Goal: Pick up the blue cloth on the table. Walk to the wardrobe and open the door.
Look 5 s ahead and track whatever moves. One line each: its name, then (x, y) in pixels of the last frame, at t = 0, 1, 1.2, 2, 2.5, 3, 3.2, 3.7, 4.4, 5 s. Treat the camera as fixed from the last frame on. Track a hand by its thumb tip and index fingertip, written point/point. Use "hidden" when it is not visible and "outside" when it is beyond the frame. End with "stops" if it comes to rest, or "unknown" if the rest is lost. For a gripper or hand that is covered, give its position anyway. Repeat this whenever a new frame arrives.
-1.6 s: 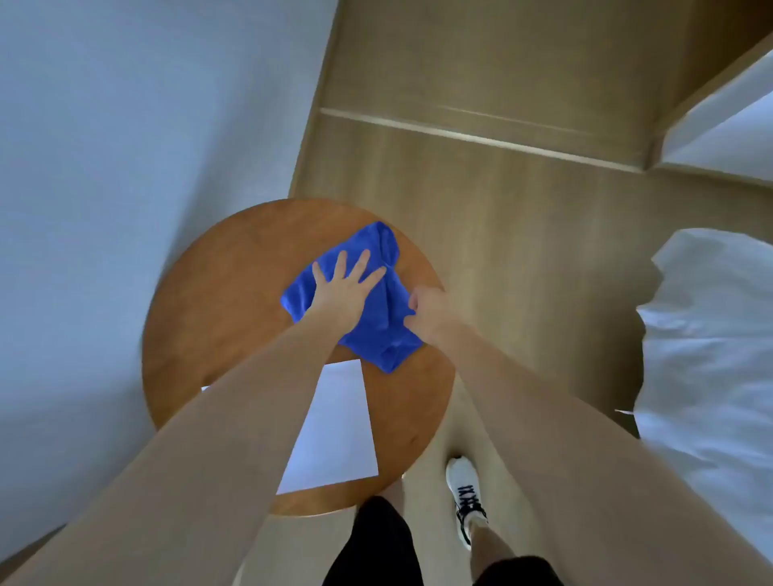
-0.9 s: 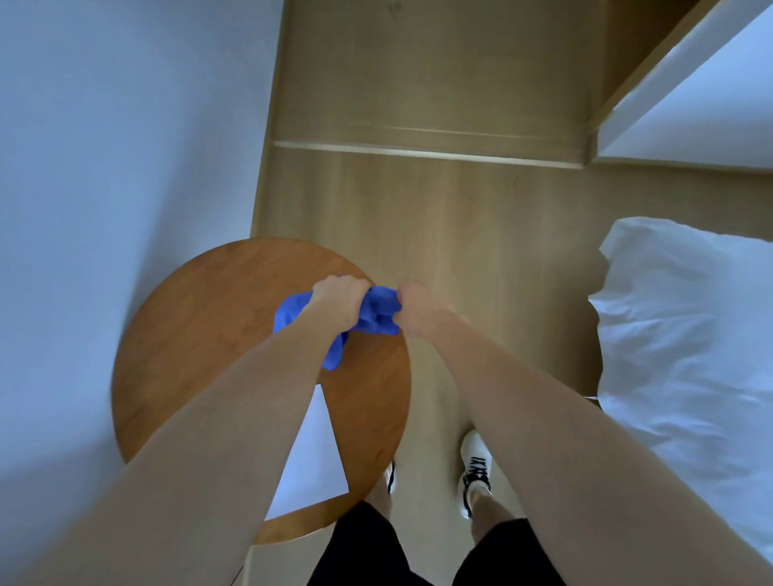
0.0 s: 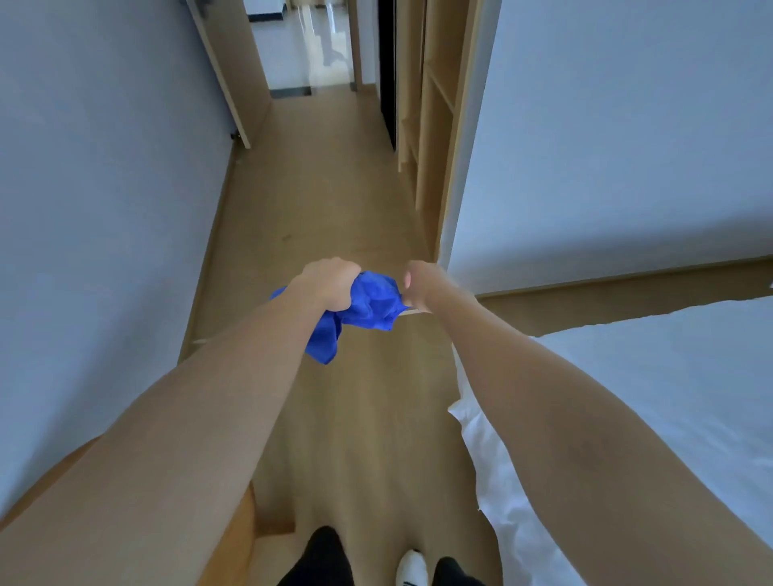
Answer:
blue cloth: (353, 308) (332, 210) (330, 190) (355, 112) (377, 90) (429, 74) (450, 73) (479, 93) (476, 97) (485, 93)
left hand: (339, 298)/(343, 296) (316, 187)/(322, 182) (315, 165)/(322, 164) (345, 84)/(348, 79) (367, 58)/(373, 57) (420, 36)/(426, 37) (443, 37)/(450, 38) (474, 60)/(490, 58) (475, 63)/(487, 65) (422, 2)/(421, 2)
right hand: (414, 295)/(410, 291) (375, 192)/(375, 187) (370, 175)/(370, 171) (386, 103)/(385, 100) (392, 85)/(395, 82) (436, 71)/(436, 72) (457, 73)/(455, 69) (482, 82)/(479, 78) (467, 83)/(474, 85) (427, 21)/(427, 17)

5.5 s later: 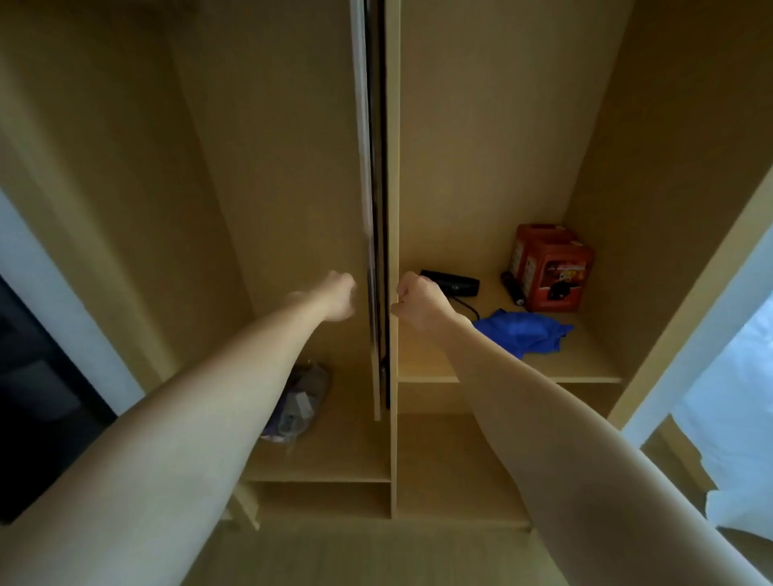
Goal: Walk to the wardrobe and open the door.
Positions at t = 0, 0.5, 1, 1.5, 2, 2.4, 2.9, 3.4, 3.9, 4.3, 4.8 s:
left hand: (347, 306)/(349, 299) (320, 278)/(322, 281) (313, 279)/(313, 283) (311, 282)/(315, 280) (324, 305)/(330, 291) (317, 331)/(320, 310) (300, 353)/(304, 329) (312, 338)/(317, 320) (341, 335)/(348, 323) (331, 329)/(334, 327) (308, 300)/(310, 298)
right hand: (397, 305)/(400, 292) (359, 259)/(374, 249) (365, 259)/(376, 256) (361, 275)/(375, 267) (357, 310)/(370, 295) (354, 343)/(367, 326) (352, 376)/(369, 349) (349, 366)/(369, 350) (410, 367)/(419, 348) (463, 354)/(467, 332) (495, 321)/(502, 332)

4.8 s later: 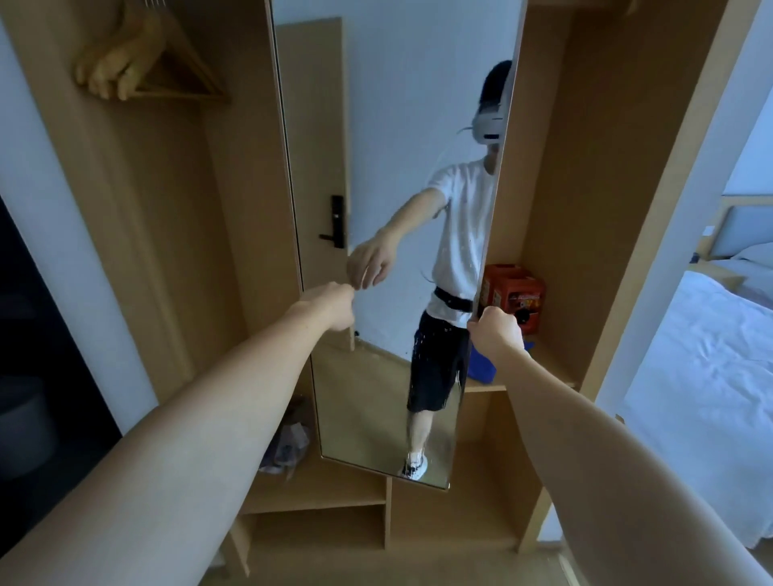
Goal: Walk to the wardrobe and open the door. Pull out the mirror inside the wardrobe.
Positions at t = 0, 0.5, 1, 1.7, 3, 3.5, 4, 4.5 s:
blue cloth: (486, 365) (486, 365) (486, 365) (486, 365) (490, 355) (474, 367) (523, 341) (584, 368)
left hand: (343, 312)/(344, 311) (334, 299)/(331, 302) (330, 310)/(329, 314) (440, 375)/(442, 376) (477, 342)/(479, 343) (457, 344)/(458, 345) (491, 330)/(493, 330) (544, 342)/(540, 342)
right hand: (477, 325)/(482, 333) (463, 323)/(466, 316) (463, 336)/(462, 318) (492, 374)/(491, 371) (506, 337)/(497, 328) (483, 350)/(479, 345) (531, 330)/(529, 317) (588, 351)/(602, 342)

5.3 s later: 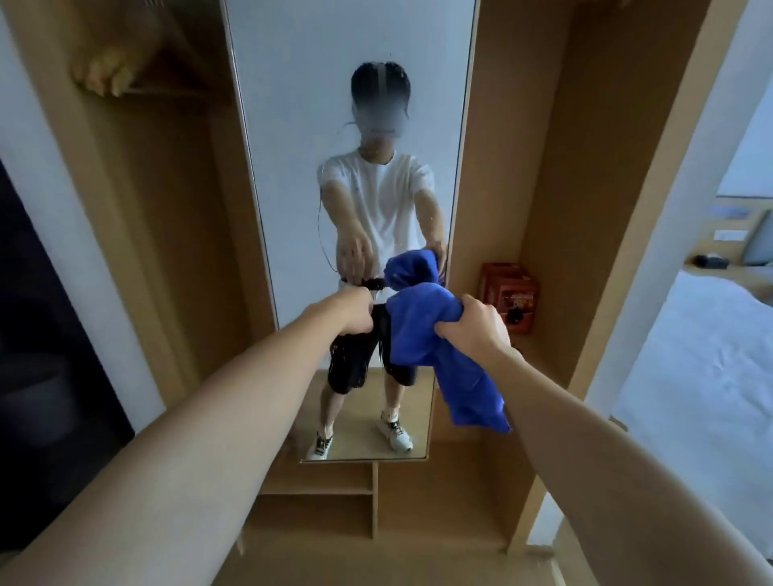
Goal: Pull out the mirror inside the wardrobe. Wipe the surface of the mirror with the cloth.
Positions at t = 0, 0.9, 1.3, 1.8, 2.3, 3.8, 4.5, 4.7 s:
blue cloth: (441, 346) (307, 165) (309, 66) (321, 72) (325, 103) (315, 38) (319, 54) (323, 87)
left hand: (361, 325)/(363, 327) (219, 127)/(221, 126) (221, 69)/(223, 38) outside outside outside outside outside
right hand: (441, 326)/(453, 317) (308, 128)/(310, 116) (307, 35)/outside (291, 76)/outside (290, 93)/(294, 59) outside (269, 22)/outside (273, 58)/(282, 34)

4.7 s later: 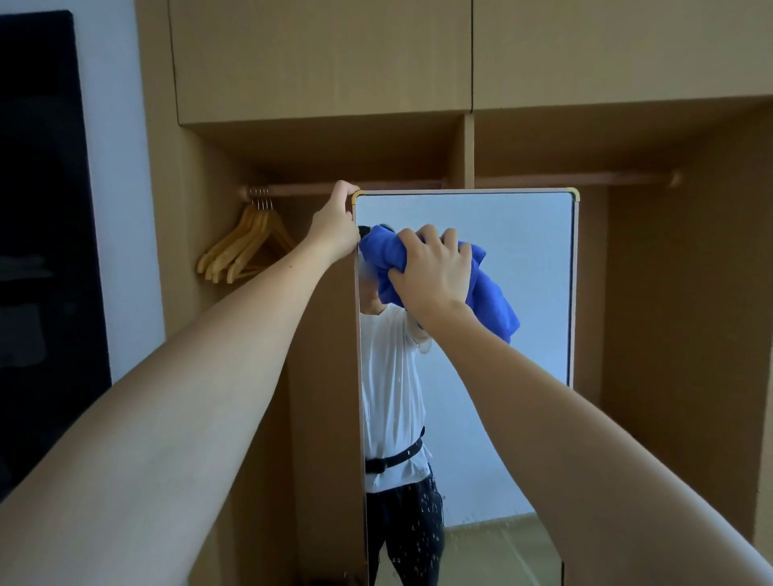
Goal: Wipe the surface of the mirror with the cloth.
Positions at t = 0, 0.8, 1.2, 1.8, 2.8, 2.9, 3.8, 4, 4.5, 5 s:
blue cloth: (437, 277) (475, 237) (479, 288) (493, 276) (515, 279) (525, 260) (538, 283) (549, 260) (564, 260) (569, 262)
left hand: (350, 215)/(354, 190) (356, 213)/(358, 194) (356, 217)/(353, 191) (356, 216)/(357, 193) (371, 204)/(379, 175) (391, 201)/(404, 178) (422, 221)/(447, 191) (421, 226)/(450, 187) (425, 229)/(449, 192) (424, 228)/(449, 198)
right hand: (398, 259)/(406, 240) (450, 215)/(447, 195) (449, 267)/(451, 251) (470, 258)/(468, 242) (489, 252)/(488, 239) (498, 234)/(500, 217) (511, 259)/(514, 243) (525, 236)/(526, 216) (538, 233)/(542, 214) (550, 232)/(556, 211)

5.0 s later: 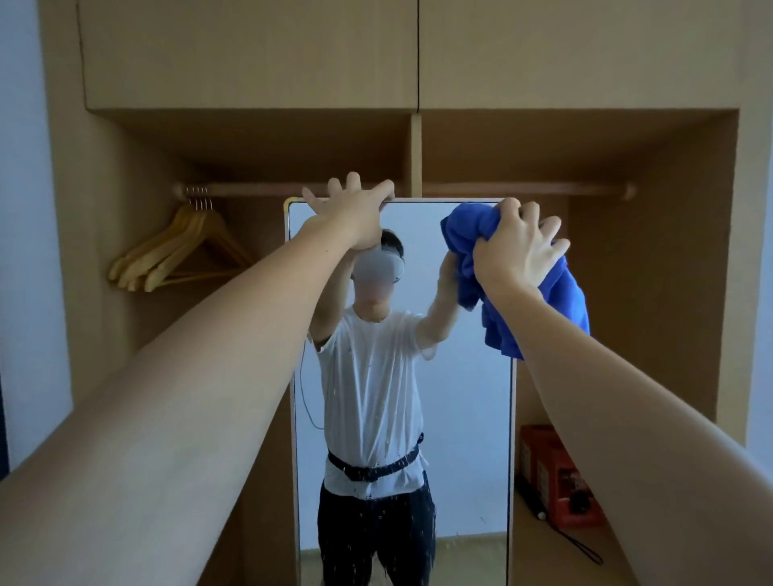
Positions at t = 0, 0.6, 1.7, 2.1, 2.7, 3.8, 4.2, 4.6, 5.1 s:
blue cloth: (515, 274) (513, 302) (472, 332) (458, 324) (424, 326) (391, 307) (380, 325) (375, 311) (364, 326)
left hand: (362, 234)/(390, 202) (361, 234)/(390, 200) (361, 236)/(390, 196) (357, 234)/(389, 192) (326, 229)/(367, 187) (304, 224)/(335, 186) (298, 227)/(333, 185) stops
right hand: (495, 242)/(502, 219) (490, 274)/(493, 262) (431, 313)/(438, 296) (418, 311)/(422, 293) (385, 305)/(386, 296) (355, 286)/(357, 269) (337, 314)/(338, 297) (339, 305)/(338, 286) (325, 312)/(325, 301)

